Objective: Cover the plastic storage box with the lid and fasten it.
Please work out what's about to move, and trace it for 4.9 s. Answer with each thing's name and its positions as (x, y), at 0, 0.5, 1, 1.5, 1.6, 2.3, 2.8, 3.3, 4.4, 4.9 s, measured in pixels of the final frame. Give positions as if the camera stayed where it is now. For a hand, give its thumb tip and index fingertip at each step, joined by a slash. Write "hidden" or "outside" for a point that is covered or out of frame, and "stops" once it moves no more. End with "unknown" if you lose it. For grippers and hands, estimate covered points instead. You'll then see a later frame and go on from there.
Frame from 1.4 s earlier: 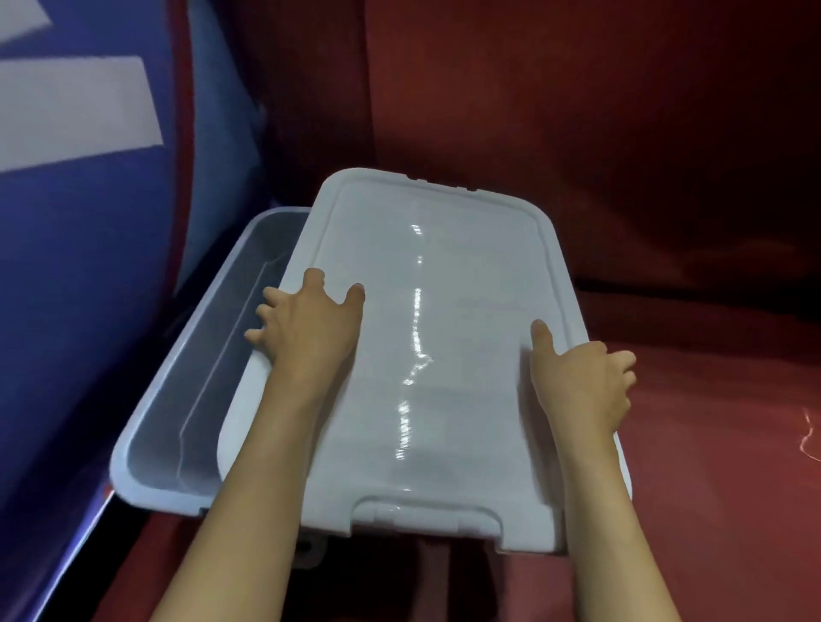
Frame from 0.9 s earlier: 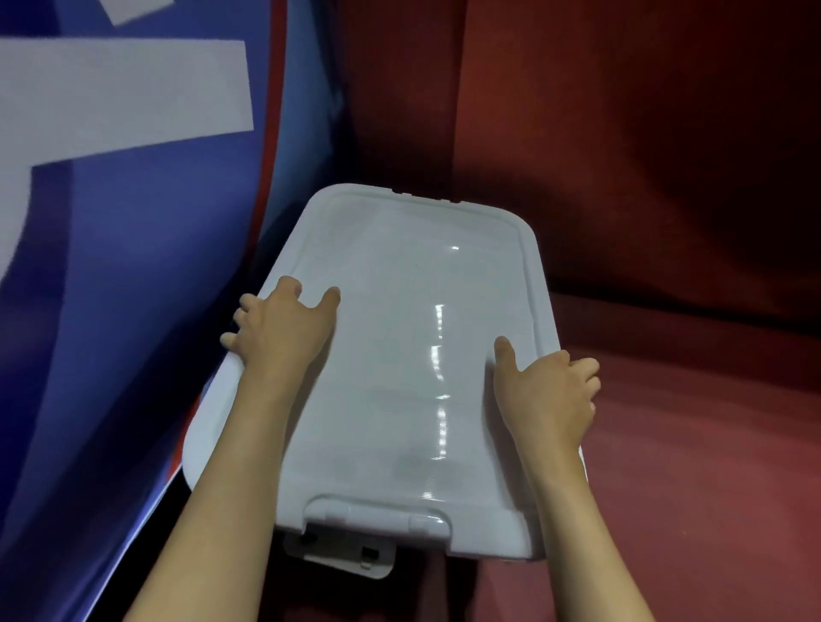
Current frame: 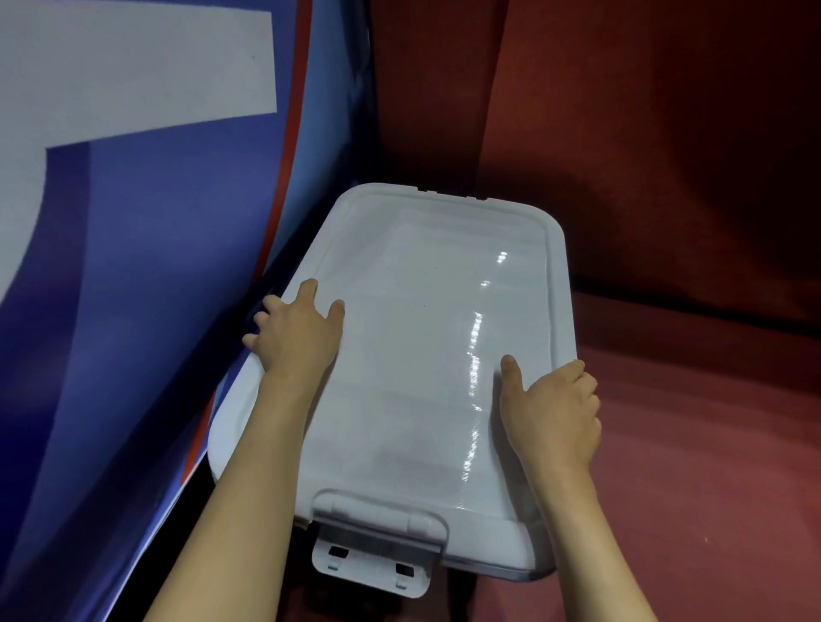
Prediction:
left hand: (336, 302)/(310, 286) (336, 310)/(307, 290) (363, 314)/(350, 317) (447, 310)/(440, 336) (431, 324)/(432, 345) (369, 497)/(383, 488) (368, 490)/(385, 480) (370, 554)/(388, 503) (391, 351)/(407, 363) (407, 218)/(427, 229)
right hand: (510, 356)/(586, 359) (508, 362)/(587, 363) (498, 357)/(557, 336) (476, 335)/(491, 323) (459, 344)/(475, 330) (372, 563)/(381, 516) (385, 598)/(397, 509) (386, 553)/(393, 509) (410, 366)/(395, 360) (441, 220)/(434, 212)

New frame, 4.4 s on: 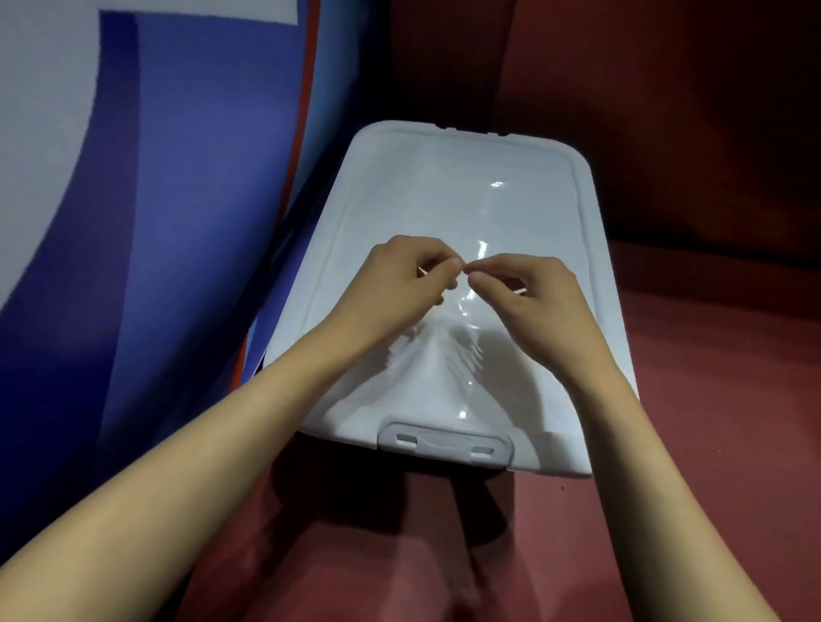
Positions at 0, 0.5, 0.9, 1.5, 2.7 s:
left hand: (453, 260)/(467, 273) (451, 132)/(470, 145) (461, 108)/(462, 107) (472, 123)/(456, 135) (468, 131)/(461, 128)
right hand: (475, 272)/(456, 269) (488, 131)/(477, 126) (488, 119)/(499, 109) (465, 134)/(489, 147) (466, 129)/(473, 128)

